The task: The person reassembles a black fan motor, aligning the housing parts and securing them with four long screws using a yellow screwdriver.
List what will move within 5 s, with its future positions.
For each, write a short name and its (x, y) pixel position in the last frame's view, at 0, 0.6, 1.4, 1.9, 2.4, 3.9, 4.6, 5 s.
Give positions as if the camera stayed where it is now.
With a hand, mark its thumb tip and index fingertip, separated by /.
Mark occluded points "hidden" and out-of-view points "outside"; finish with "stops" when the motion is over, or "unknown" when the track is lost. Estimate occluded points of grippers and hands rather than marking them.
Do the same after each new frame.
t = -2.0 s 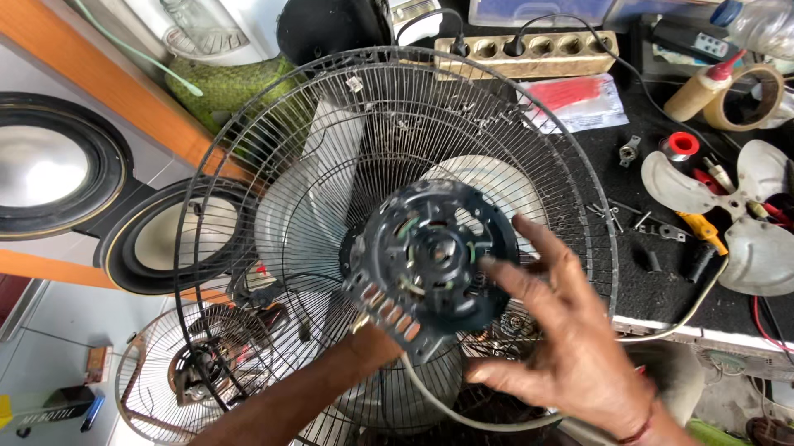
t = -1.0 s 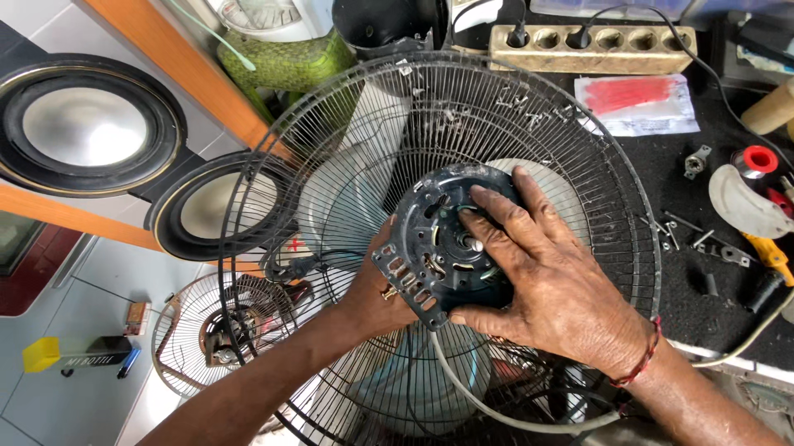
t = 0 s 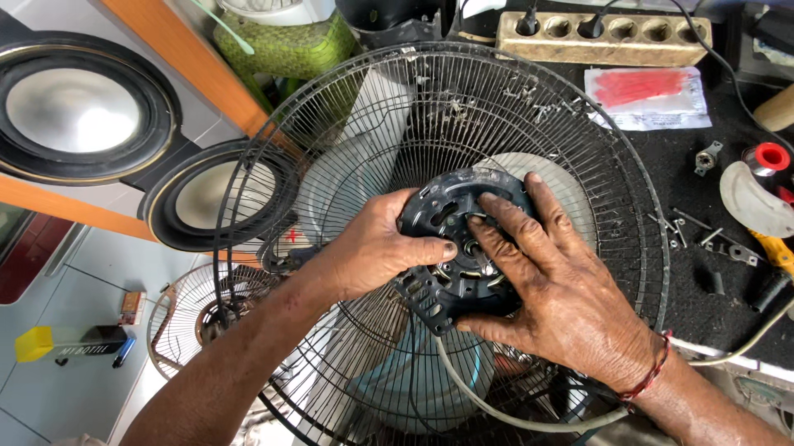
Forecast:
left hand: (455, 252)/(457, 220) (453, 258)/(450, 226) (447, 260)/(440, 234) (446, 259)/(438, 235) (452, 258)/(456, 235) (441, 255)/(443, 222) (455, 252)/(457, 230) (444, 256)/(446, 229)
right hand: (464, 332)/(474, 221) (534, 277)/(525, 231) (523, 268)/(519, 268) (524, 266)/(520, 267) (583, 294)/(571, 267) (705, 302)/(717, 286) (702, 255)/(706, 243) (672, 273)/(683, 254)

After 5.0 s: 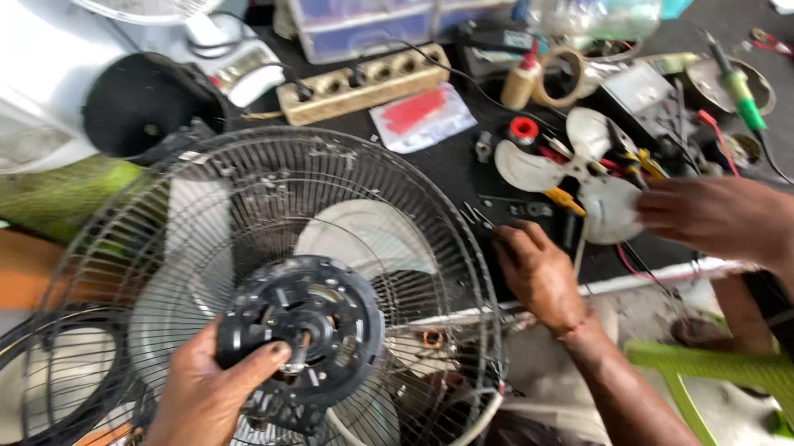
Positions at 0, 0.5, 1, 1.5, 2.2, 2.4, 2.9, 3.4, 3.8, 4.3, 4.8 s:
metal screw: hidden hidden hidden hidden hidden hidden (334, 301) (305, 313) hidden hidden hidden
left hand: (282, 345)/(284, 311) (277, 347)/(272, 311) (271, 347)/(264, 313) (270, 351)/(263, 316) (270, 347)/(267, 315) (286, 342)/(287, 312) (286, 349)/(272, 334) stops
right hand: (496, 246)/(495, 228) (497, 273)/(490, 260) (552, 267)/(546, 254) (539, 221)/(539, 209) (517, 243)/(518, 239) (527, 247)/(523, 239) (348, 312)/(344, 306) (314, 325)/(312, 312) (315, 309)/(299, 312) (331, 314)/(317, 314) (328, 301)/(336, 310)

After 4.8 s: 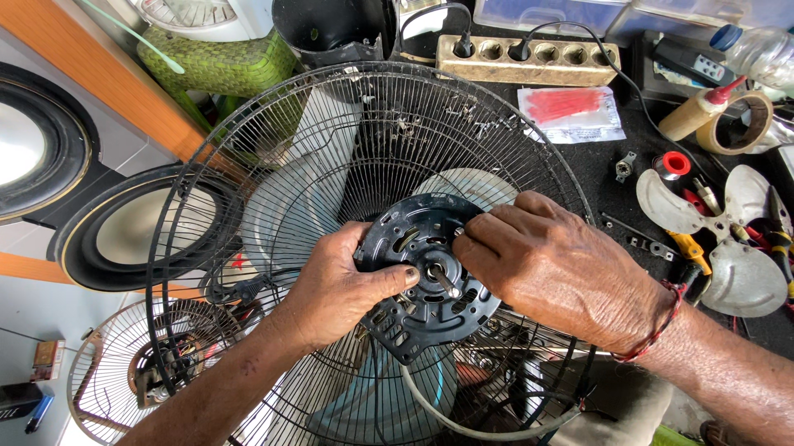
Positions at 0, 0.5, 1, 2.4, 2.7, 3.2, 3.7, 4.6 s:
yellow screwdriver: (689, 248) (689, 248) (689, 248) (689, 248) (683, 237) (690, 213) outside (614, 205)
small silver fan blade: (720, 224) (720, 224) (720, 224) (720, 224) (720, 224) (726, 205) (723, 221) (723, 221)
right hand: (479, 252)/(485, 263) (468, 262)/(463, 258) (469, 250)/(458, 249) (742, 282)/(752, 258) (673, 250)/(697, 244) (700, 226)/(696, 212) (776, 195)/outside (624, 209)/(628, 205)

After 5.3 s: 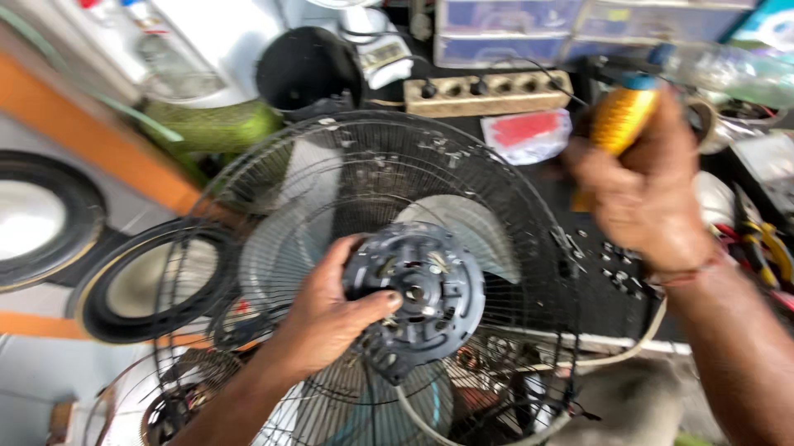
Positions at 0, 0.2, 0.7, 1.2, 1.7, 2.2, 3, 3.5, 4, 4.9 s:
yellow screwdriver: (614, 130) (450, 127) (383, 153) (398, 104) (402, 107) (403, 108) (389, 151) (414, 155) (598, 182) (500, 247)
left hand: (397, 299)/(382, 245) (392, 303)/(382, 240) (392, 300)/(395, 246) (393, 301)/(395, 252) (393, 301)/(396, 254) (393, 302)/(396, 256) (392, 299)/(394, 256) (393, 298)/(395, 256) (393, 291)/(389, 262) (391, 288)/(387, 264)
right hand: (568, 137)/(609, 109) (420, 157)/(434, 120) (373, 192)/(352, 115) (377, 102)/(393, 48) (379, 106)/(395, 55) (381, 107)/(397, 59) (377, 151)/(377, 125) (406, 154)/(411, 111) (569, 202)/(617, 116) (496, 271)/(491, 234)

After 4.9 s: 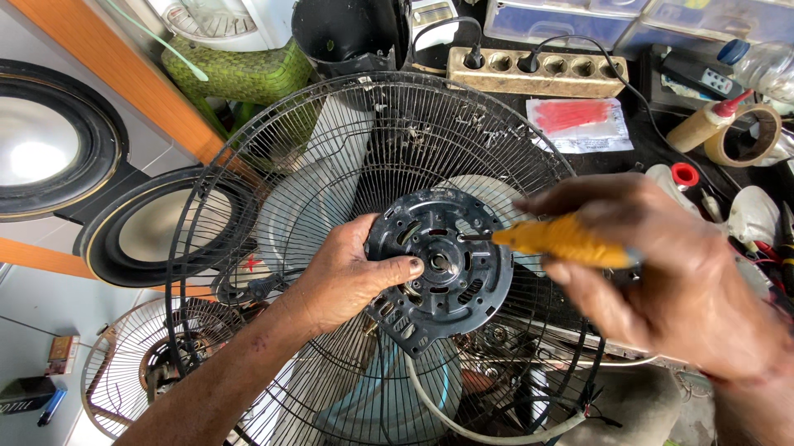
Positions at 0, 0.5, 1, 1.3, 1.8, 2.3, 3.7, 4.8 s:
yellow screwdriver: (564, 239) (532, 239) (531, 240) (526, 240) (523, 241) (521, 242) (527, 241) (569, 242)
right hand: (559, 265)/(558, 224) (513, 284)/(525, 171) (514, 286)/(527, 149) (517, 285)/(528, 141) (503, 279)/(520, 146) (497, 279)/(520, 150) (500, 271)/(513, 162) (561, 280)/(609, 173)

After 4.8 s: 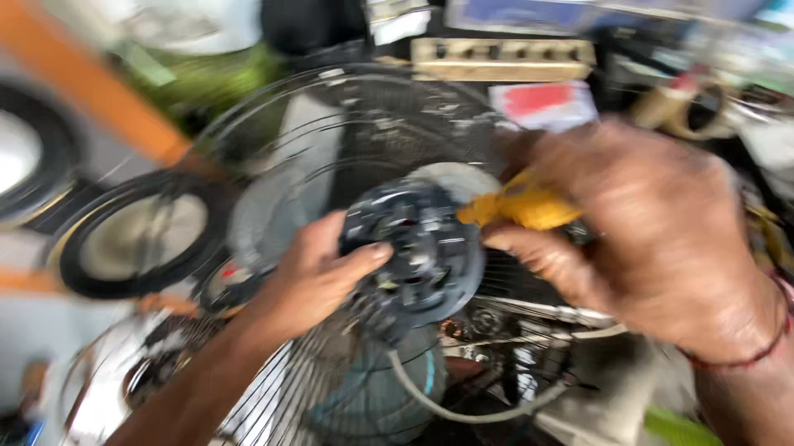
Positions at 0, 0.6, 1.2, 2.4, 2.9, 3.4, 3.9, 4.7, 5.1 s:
black fan motor: (413, 251) (387, 245) (386, 247) (394, 249) (399, 250) (406, 255) (404, 253) stops
yellow screwdriver: (521, 204) (603, 178) stops
metal screw: hidden hidden hidden hidden (440, 284) (394, 293) (386, 292) (394, 291) (399, 293)
left hand: (385, 246)/(385, 240) (367, 244)/(372, 229) (366, 245)/(371, 231) (375, 245)/(380, 233) (373, 254)/(373, 244) (376, 265)/(370, 252) (373, 266)/(370, 250) (388, 283)/(381, 244) (391, 288)/(383, 249)
right hand: (519, 243)/(549, 131) (610, 192)/(621, 172) (609, 238)/(610, 231) (606, 229)/(604, 220) (460, 304)/(446, 286) (404, 297)/(398, 289) (404, 298)/(392, 289) (415, 296)/(402, 283) (407, 305)/(405, 282)

